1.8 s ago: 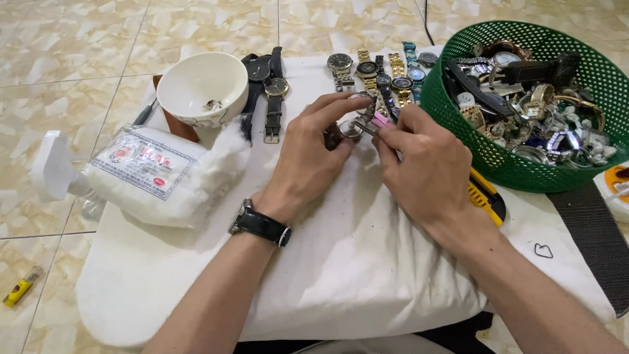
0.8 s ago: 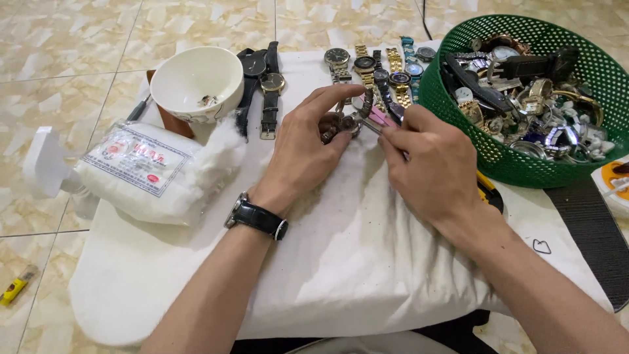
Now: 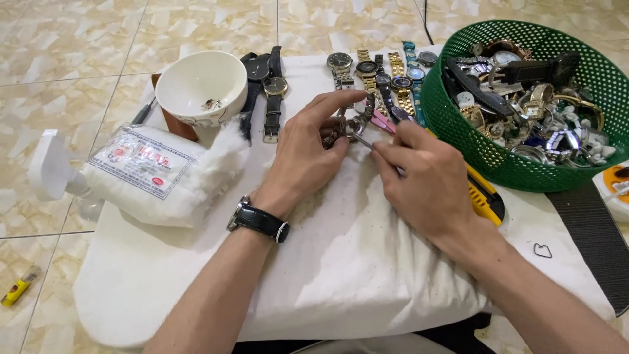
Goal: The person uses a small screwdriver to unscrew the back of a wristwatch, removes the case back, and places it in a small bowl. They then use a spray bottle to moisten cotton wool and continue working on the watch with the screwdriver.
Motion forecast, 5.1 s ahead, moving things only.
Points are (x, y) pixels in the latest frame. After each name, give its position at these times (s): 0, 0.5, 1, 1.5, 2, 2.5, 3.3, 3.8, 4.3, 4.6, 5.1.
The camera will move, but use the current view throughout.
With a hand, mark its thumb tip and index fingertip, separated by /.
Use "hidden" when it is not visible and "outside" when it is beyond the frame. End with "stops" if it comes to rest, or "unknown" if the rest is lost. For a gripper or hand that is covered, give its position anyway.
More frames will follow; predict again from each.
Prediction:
right hand: (376, 154)/(378, 149) (372, 157)/(374, 150) (369, 156)/(369, 150) (383, 162)/(383, 151) (372, 154)/(371, 145) (370, 159)/(370, 156) (370, 157)/(369, 147) (370, 154)/(370, 142) (372, 151)/(373, 135) (375, 151)/(376, 137) (381, 148)/(378, 145)

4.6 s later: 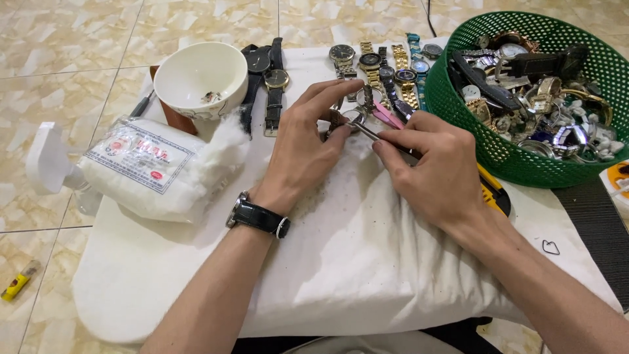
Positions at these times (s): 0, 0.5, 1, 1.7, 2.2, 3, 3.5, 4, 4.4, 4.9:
right hand: (379, 146)/(380, 131) (385, 142)/(382, 139) (383, 138)/(373, 146) (378, 148)/(379, 133) (382, 150)/(380, 136) (378, 149)/(375, 132) (376, 149)/(377, 129) (377, 138)/(374, 127) (380, 152)/(377, 141) (368, 145)/(365, 136)

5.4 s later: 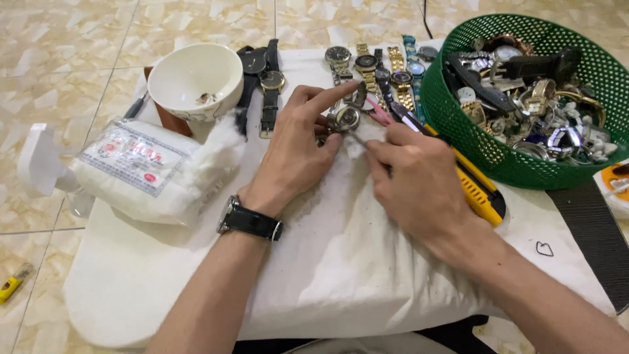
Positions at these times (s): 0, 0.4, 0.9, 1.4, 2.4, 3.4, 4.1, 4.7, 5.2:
thin metal screwdriver-like tool: (362, 143) (363, 140) (361, 139) (341, 132) (358, 134) (353, 131) (349, 132) (345, 130) (378, 137)
left hand: (334, 136)/(357, 81) (335, 134)/(359, 79) (337, 138)/(352, 79) (337, 136)/(345, 75) (338, 137)/(346, 78) (336, 136)/(344, 77) (334, 138)/(341, 78) (335, 137)/(342, 77) (324, 113)/(324, 71)
right hand: (371, 156)/(366, 148) (372, 153)/(369, 144) (369, 149)/(367, 140) (350, 148)/(354, 149) (369, 147)/(368, 150) (372, 150)/(374, 155) (370, 150)/(373, 156) (363, 148)/(364, 152) (391, 152)/(388, 144)

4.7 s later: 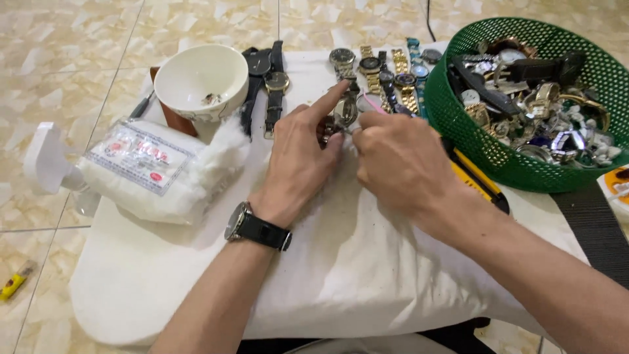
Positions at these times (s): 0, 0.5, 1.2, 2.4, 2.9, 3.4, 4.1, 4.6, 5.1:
thin metal screwdriver-like tool: (347, 131) (380, 138) (375, 134) (371, 135) (370, 132) (368, 136) (355, 132) (361, 136) (361, 136)
left hand: (338, 138)/(345, 78) (326, 113)/(326, 71) (349, 113)/(335, 100) (348, 114)/(334, 104) (344, 111)/(330, 104) (347, 99)/(333, 96) (348, 98)/(331, 95) (344, 102)/(329, 99) (338, 110)/(327, 104)
right hand: (366, 149)/(366, 153) (394, 153)/(390, 145) (384, 147)/(383, 136) (378, 150)/(379, 134) (380, 147)/(378, 135) (376, 146)/(374, 134) (363, 145)/(363, 138) (371, 148)/(369, 136) (371, 149)/(369, 139)

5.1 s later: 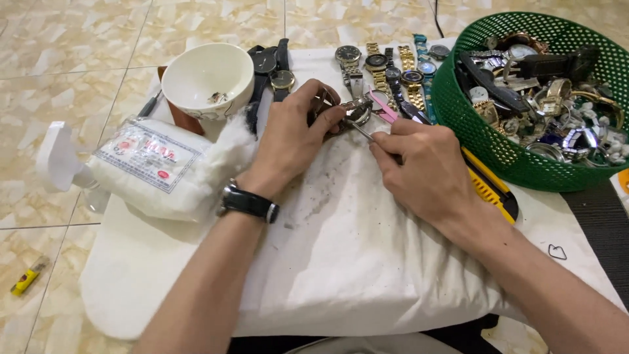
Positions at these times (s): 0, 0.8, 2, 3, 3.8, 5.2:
thin metal screwdriver-like tool: (365, 134) (376, 140) (379, 123) (354, 134) (365, 126) (368, 124)
left hand: (342, 108)/(331, 102) (341, 120)/(333, 105) (356, 96)/(346, 86) (334, 88)/(331, 93) (341, 77)/(344, 87) (344, 85)/(342, 63)
right hand: (375, 147)/(373, 137) (386, 152)/(384, 141) (388, 135)/(385, 127) (361, 145)/(360, 137) (376, 140)/(373, 131) (375, 132)/(372, 124)

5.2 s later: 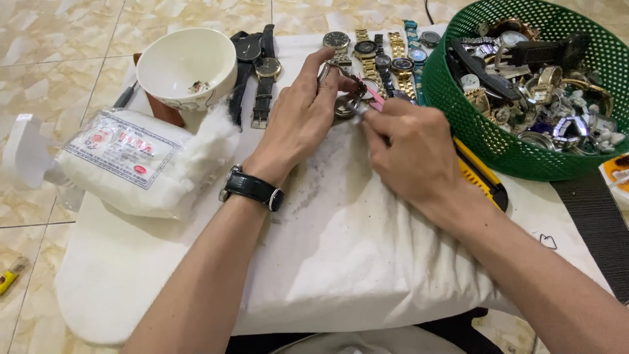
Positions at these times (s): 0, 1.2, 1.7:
thin metal screwdriver-like tool: (360, 114) (364, 120) (370, 122)
right hand: (367, 123)/(364, 114) (372, 131)/(370, 119) (377, 135)/(376, 123)

